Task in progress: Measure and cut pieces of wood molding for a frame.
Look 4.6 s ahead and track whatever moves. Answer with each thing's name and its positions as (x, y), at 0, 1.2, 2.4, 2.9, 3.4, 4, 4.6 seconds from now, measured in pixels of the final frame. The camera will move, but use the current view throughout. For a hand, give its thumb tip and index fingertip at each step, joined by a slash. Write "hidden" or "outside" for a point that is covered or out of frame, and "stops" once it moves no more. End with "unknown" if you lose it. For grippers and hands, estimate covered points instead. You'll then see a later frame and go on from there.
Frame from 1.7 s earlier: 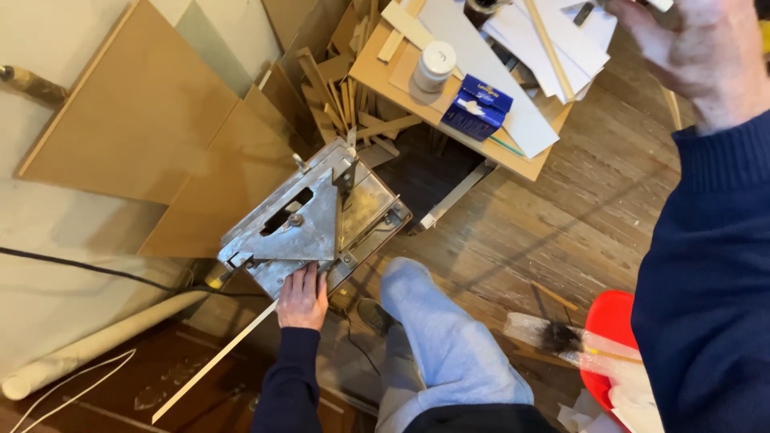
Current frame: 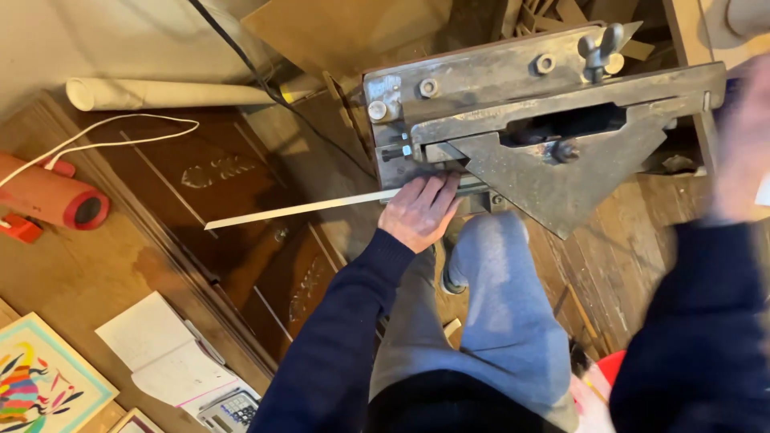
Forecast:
triangular metal miter cutter blade head: (563, 168) (564, 173) (538, 166) (555, 167) (552, 178) (529, 171) (554, 161)
right hand: (720, 109)/outside (667, 147)/(616, 121) (641, 127)/(628, 137) (633, 136)/(633, 132) (593, 142)/(616, 141) (620, 126)/(621, 133) (613, 130)/(622, 136)

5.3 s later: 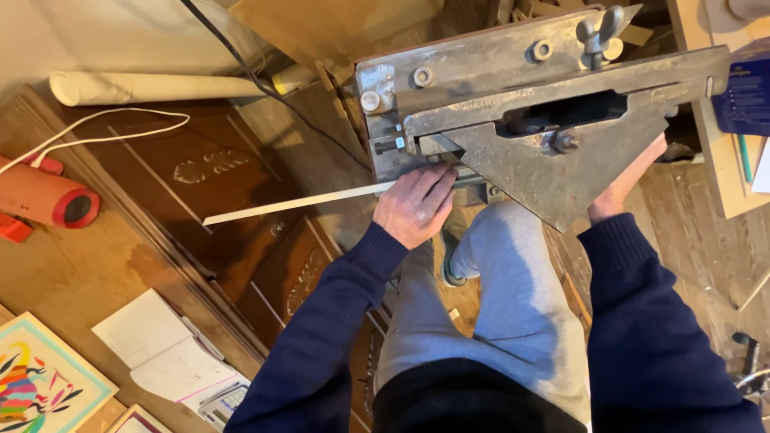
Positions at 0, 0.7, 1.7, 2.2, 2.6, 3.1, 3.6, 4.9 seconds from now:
triangular metal miter cutter blade head: (561, 162) (555, 168) (553, 159) (565, 168) (565, 167) (559, 165) (553, 164) (542, 159)
right hand: (621, 124)/(637, 117) (608, 118)/(618, 124) (642, 127)/(616, 132) (664, 142)/(619, 116) (667, 144)/(622, 110) (635, 132)/(632, 124) (613, 117)/(613, 126) (628, 135)/(637, 124)

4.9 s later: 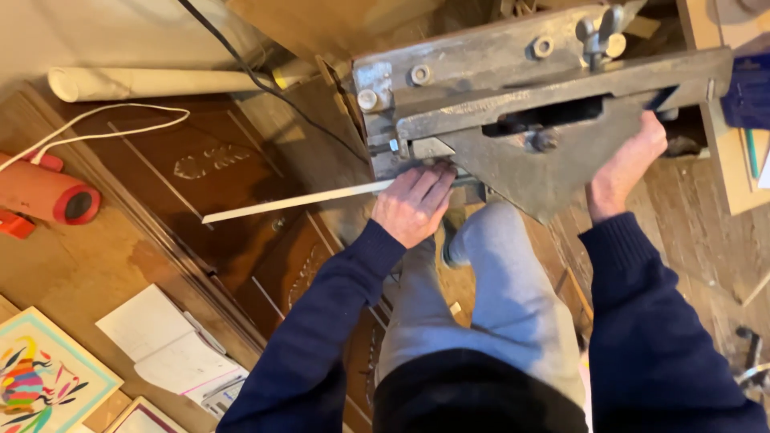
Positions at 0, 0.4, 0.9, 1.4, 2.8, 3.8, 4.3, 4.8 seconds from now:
triangular metal miter cutter blade head: (543, 160) (528, 159) (550, 160) (552, 167) (552, 168) (548, 163) (540, 157) (526, 154)
right hand: (629, 134)/(638, 123) (618, 108)/(610, 115) (605, 122)/(616, 120) (618, 126)/(629, 119) (611, 127)/(626, 122) (596, 122)/(605, 125) (619, 110)/(612, 117) (616, 105)/(609, 115)

